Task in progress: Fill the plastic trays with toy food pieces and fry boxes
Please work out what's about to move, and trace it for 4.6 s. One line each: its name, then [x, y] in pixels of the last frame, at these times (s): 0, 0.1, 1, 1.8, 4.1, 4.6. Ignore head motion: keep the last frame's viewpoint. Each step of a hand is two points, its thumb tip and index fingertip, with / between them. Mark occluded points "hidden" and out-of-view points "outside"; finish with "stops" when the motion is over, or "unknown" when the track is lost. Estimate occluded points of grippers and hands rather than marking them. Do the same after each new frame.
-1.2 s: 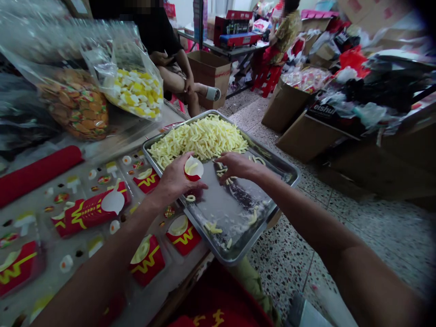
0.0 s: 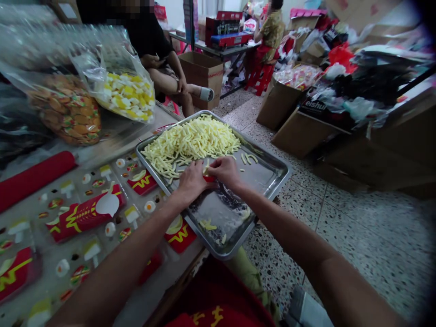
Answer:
red fry box with yellow W: [208, 175] [207, 176] [202, 168] [207, 175] hidden hidden
left hand: [214, 188]/[203, 166] [214, 185]/[206, 166] [212, 180]/[203, 158] [215, 188]/[207, 163] outside [103, 222]/[99, 192]
right hand: [210, 170]/[208, 171] [213, 174]/[210, 176] [243, 163]/[247, 160] [229, 169]/[230, 168] [113, 235]/[121, 221] [99, 196]/[109, 200]

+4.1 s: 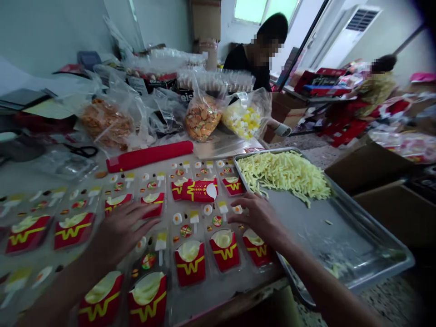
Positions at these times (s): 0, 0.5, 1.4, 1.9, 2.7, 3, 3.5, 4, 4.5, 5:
red fry box with yellow W: hidden [207, 185] [236, 186] [250, 198] [271, 206] [286, 217] [316, 211] [303, 203] [305, 212] [317, 218]
left hand: [155, 216]/[157, 207] [211, 200]/[212, 177] [240, 195]/[239, 168] [259, 208]/[251, 180] [275, 217]/[272, 187] [285, 228]/[286, 198] [319, 227]/[320, 204] [306, 218]/[307, 188] [306, 226]/[310, 195] [314, 228]/[319, 213]
right hand: [225, 215]/[229, 207] [217, 181]/[216, 186] [300, 206]/[295, 187] [306, 219]/[302, 195] [321, 246]/[318, 245] [336, 228]/[324, 227] [324, 213]/[317, 212] [337, 238]/[335, 230] [319, 238]/[314, 237] [325, 222]/[323, 219]

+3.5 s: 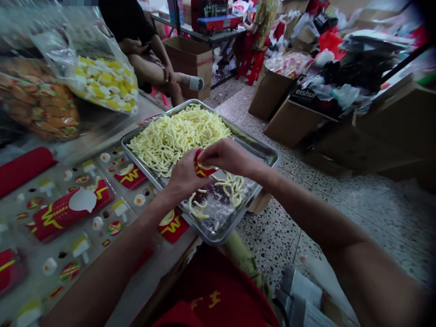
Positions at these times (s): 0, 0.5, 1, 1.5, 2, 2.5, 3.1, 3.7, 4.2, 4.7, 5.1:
red fry box with yellow W: [204, 164] [193, 162] [196, 170] [212, 168] [209, 175] [205, 182] outside hidden hidden hidden hidden
red fry box with yellow W: hidden hidden hidden hidden hidden hidden hidden hidden hidden [69, 211] [70, 201]
left hand: [210, 177]/[205, 155] [200, 174]/[191, 145] [201, 182]/[194, 151] [212, 178]/[212, 162] unknown
right hand: [205, 163]/[200, 166] [228, 177]/[226, 171] [224, 182]/[221, 182] [216, 168]/[213, 167] [208, 164]/[205, 164] [232, 178]/[231, 178] outside unknown

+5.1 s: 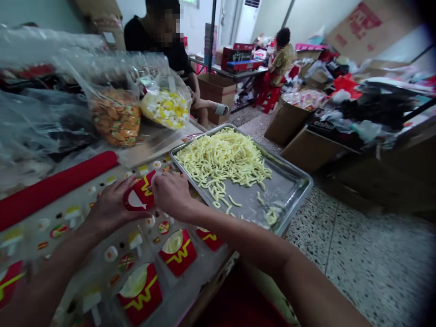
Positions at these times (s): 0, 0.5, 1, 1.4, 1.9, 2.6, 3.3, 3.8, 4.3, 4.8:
red fry box with yellow W: [139, 195] [168, 198] [200, 186] [227, 190] [219, 173] [186, 179] [179, 188] [198, 197] [201, 200] [213, 189]
left hand: [150, 206]/[142, 177] [179, 205]/[165, 180] [206, 198]/[196, 175] [228, 201]/[229, 183] [235, 188]/[223, 161] [204, 194]/[189, 167] [198, 203]/[185, 175] [206, 212]/[200, 180] [204, 203]/[199, 189] [223, 196]/[212, 176]
right hand: [146, 189]/[151, 190] [224, 195]/[222, 189] [231, 197]/[226, 196] [232, 191]/[229, 194] [232, 172]/[227, 175] [238, 214]/[240, 220] [218, 203]/[216, 189] [221, 204]/[222, 205] [207, 203]/[204, 209] [229, 188]/[220, 187]

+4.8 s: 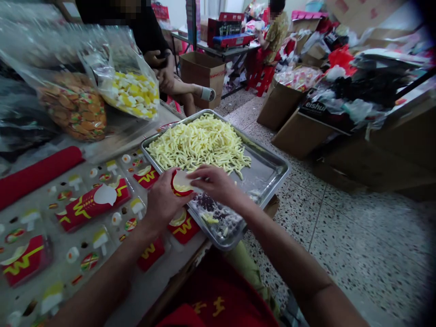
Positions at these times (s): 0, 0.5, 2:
red fry box with yellow W: [181, 183] [176, 181] [193, 190]
left hand: [192, 190]/[180, 169] [190, 191]/[175, 167] [204, 201]/[191, 176]
right hand: [196, 181]/[187, 181] [230, 179]/[229, 176] [204, 172]/[210, 175]

